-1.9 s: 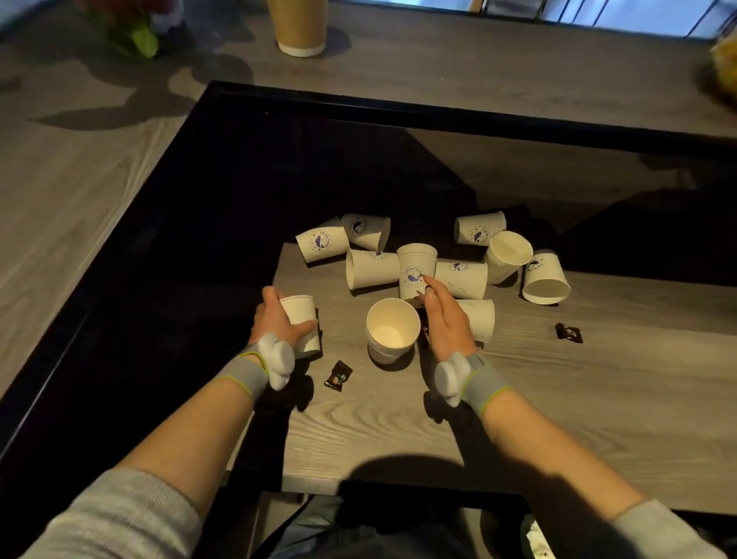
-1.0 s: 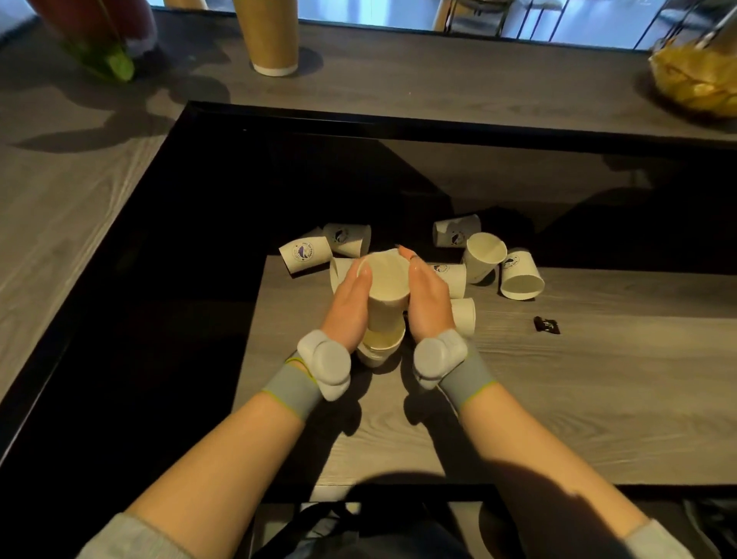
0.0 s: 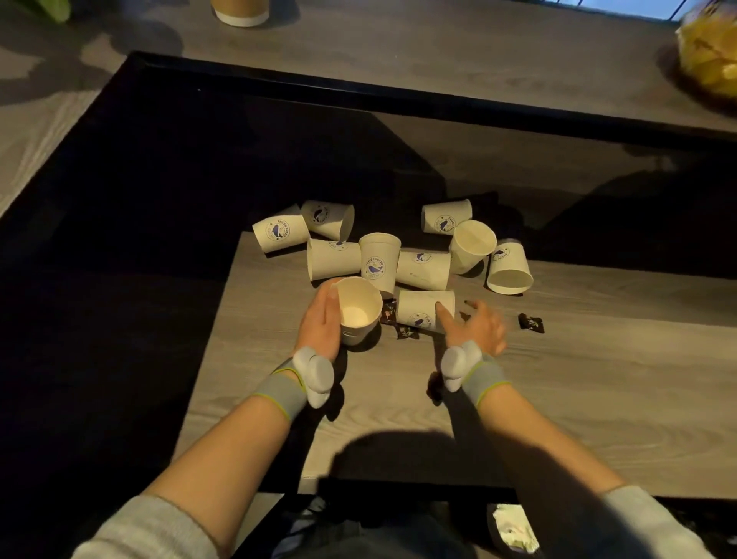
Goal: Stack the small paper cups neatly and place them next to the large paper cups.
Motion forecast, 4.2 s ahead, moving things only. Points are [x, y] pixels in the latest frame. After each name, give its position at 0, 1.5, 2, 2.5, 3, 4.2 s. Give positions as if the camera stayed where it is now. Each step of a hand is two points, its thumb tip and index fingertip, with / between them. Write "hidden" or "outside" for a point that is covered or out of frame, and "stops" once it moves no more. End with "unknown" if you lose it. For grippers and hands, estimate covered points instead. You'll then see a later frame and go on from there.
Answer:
stack of small white paper cups: [357, 315] [357, 315] [357, 315] [357, 315] [357, 315] [398, 297]
small white paper cup: [424, 269] [419, 291] [418, 253] [364, 296] [367, 302] hidden
small white paper cup: [471, 246] [471, 246] [471, 246] [471, 246] [466, 240] [438, 270]
left hand: [333, 287]/[342, 277] [339, 282]/[342, 276] [329, 272]/[345, 277] [308, 275]/[331, 279] [375, 317]/[349, 257] [452, 309]/[427, 258]
right hand: [440, 306]/[466, 305] [421, 316]/[433, 270] [413, 249]/[427, 214] [345, 306]/[345, 264] [453, 251]/[472, 215] [467, 232]/[423, 232]

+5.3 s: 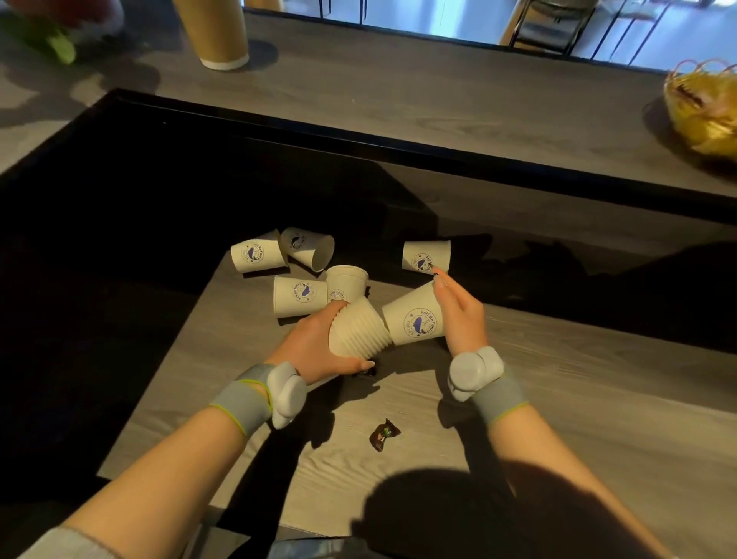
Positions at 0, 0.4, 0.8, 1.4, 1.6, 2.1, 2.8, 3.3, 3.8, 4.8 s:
stack of small white paper cups: [349, 339] [352, 341] [348, 330] [316, 318] [318, 321] [326, 354] [284, 359] [243, 325] [274, 327] [183, 314]
small white paper cup: [416, 315] [380, 322] hidden hidden hidden hidden hidden hidden hidden hidden
small white paper cup: [426, 257] [426, 257] [426, 257] [426, 257] [430, 266] [421, 303] hidden hidden hidden hidden
small white paper cup: [346, 284] [346, 284] [346, 284] [346, 284] [346, 284] [346, 284] [346, 284] [342, 300] [370, 269] hidden
small white paper cup: [299, 296] [299, 296] [299, 296] [299, 296] [299, 296] [299, 296] [299, 296] [299, 296] [299, 296] [283, 291]
left hand: [370, 365]/[358, 307] [371, 374]/[365, 314] [371, 355]/[357, 300] [339, 341]/[319, 289] [340, 344]/[321, 294] [353, 376]/[332, 319] [314, 374]/[301, 305] [275, 338]/[260, 273] [302, 343]/[292, 269] [228, 319]/[202, 250]
right hand: [434, 283]/[434, 264] [385, 293]/[373, 284] [412, 285]/[391, 283] [414, 299]/[420, 287] [419, 302]/[424, 289] [437, 300]/[451, 278] [347, 280]/[331, 291] [333, 299]/[354, 270] [386, 242]/[384, 251] [282, 301]/[280, 259]

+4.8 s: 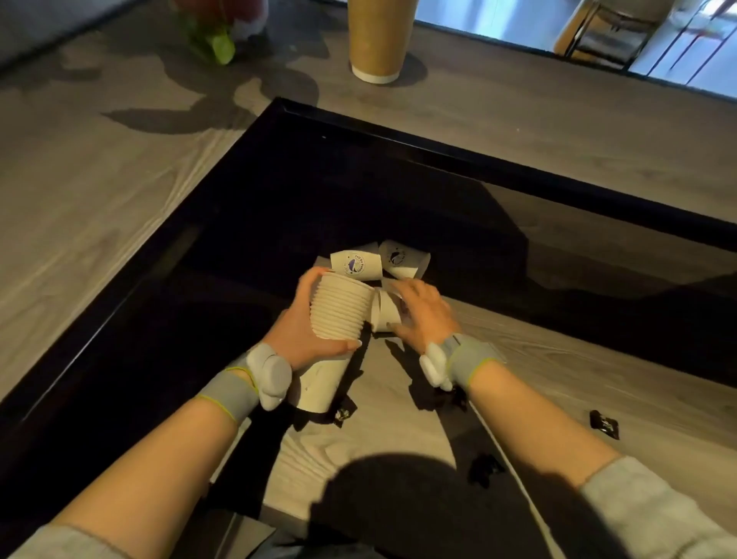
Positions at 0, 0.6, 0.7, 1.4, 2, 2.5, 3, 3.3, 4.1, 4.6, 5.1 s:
stack of small white paper cups: [332, 340] [391, 299] [404, 298] [388, 316] [386, 307] [387, 307] [395, 314] [423, 329] [423, 335] stops
small white paper cup: [389, 310] [465, 303] [479, 287] [394, 294] [386, 299] [387, 303] [394, 306] [424, 320] hidden hidden hidden
small white paper cup: [404, 260] [404, 260] [404, 260] [404, 260] [404, 260] [401, 267] [441, 285] [462, 273] [430, 308] [430, 309] hidden
small white paper cup: [356, 265] [356, 265] [356, 265] [356, 265] [356, 265] [356, 265] [356, 265] [356, 265] [364, 309] [356, 291] [441, 260]
left hand: [360, 344]/[334, 268] [409, 333]/[387, 253] [419, 329]/[399, 257] [414, 330]/[401, 273] [403, 335]/[391, 275] [403, 335]/[390, 275] [412, 347]/[402, 283] [440, 360]/[428, 297] [386, 305]/[373, 273] [346, 267]/[356, 270] [430, 232]/[458, 239]
right hand: [392, 322]/[391, 277] [442, 297]/[482, 263] [458, 273]/[504, 248] [381, 307]/[391, 255] [415, 281]/[437, 267] [401, 286]/[417, 283] [454, 279]/[467, 266] [488, 253]/[510, 211] [418, 306]/[415, 278] [419, 308]/[415, 273] [490, 247]/[480, 209]

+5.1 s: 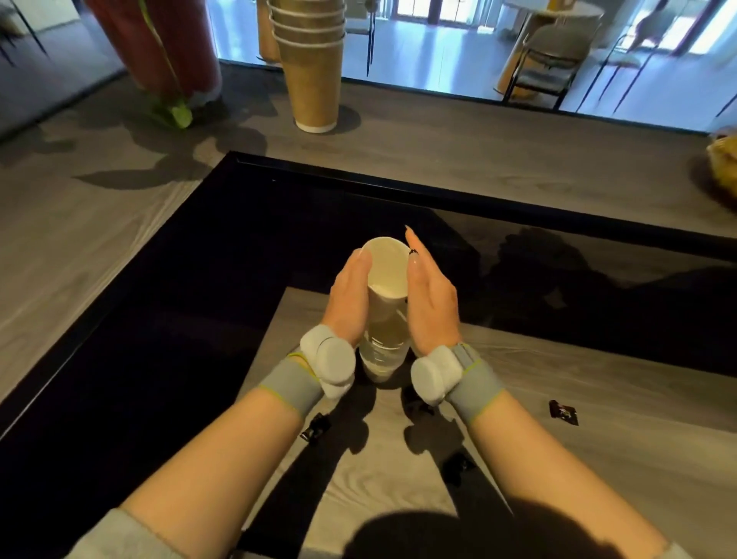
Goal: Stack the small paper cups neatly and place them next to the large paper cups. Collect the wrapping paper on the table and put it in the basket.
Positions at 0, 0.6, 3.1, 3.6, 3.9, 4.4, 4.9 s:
stack of small white paper cups: [385, 343] [382, 345] [389, 59] [397, 45] [394, 68] stops
small white paper cup: [386, 274] [382, 323] hidden hidden hidden hidden hidden
left hand: [365, 250]/[393, 254] [365, 300]/[380, 308] unknown
right hand: [412, 256]/[405, 227] [402, 309]/[387, 293] outside outside outside/[447, 16] [457, 193]/[446, 226] [443, 363]/[444, 368]

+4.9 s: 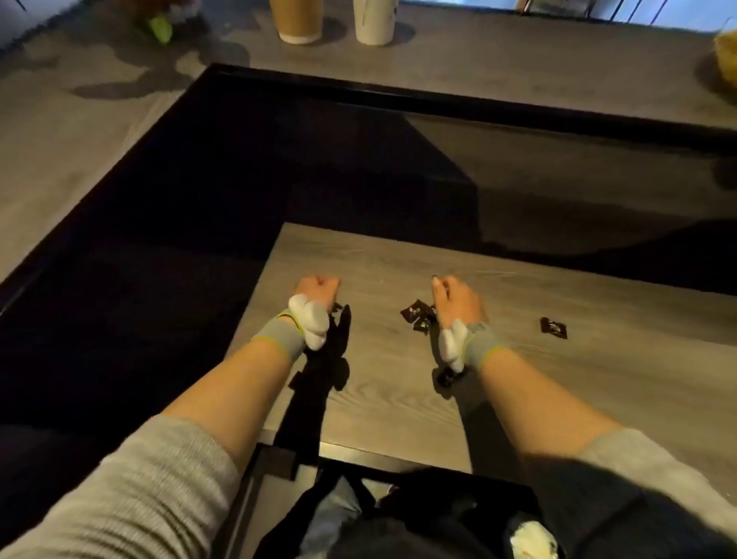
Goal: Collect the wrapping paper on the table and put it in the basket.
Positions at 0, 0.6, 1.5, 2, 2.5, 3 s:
dark candy wrapper: [335, 309] hidden hidden hidden [419, 335] [554, 193]
dark candy wrapper: [554, 328] [554, 328] [554, 328] [525, 324] [498, 319] [643, 181]
left hand: [335, 279]/[330, 290] [333, 340]/[335, 331] [452, 318]/[418, 296] [441, 317]/[424, 307] [429, 305]/[425, 318] [574, 162]/[558, 193]
right hand: [436, 278]/[437, 286] [456, 361]/[445, 348] [523, 331]/[547, 311] [514, 329]/[521, 327] [483, 327]/[485, 333] [599, 181]/[595, 199]

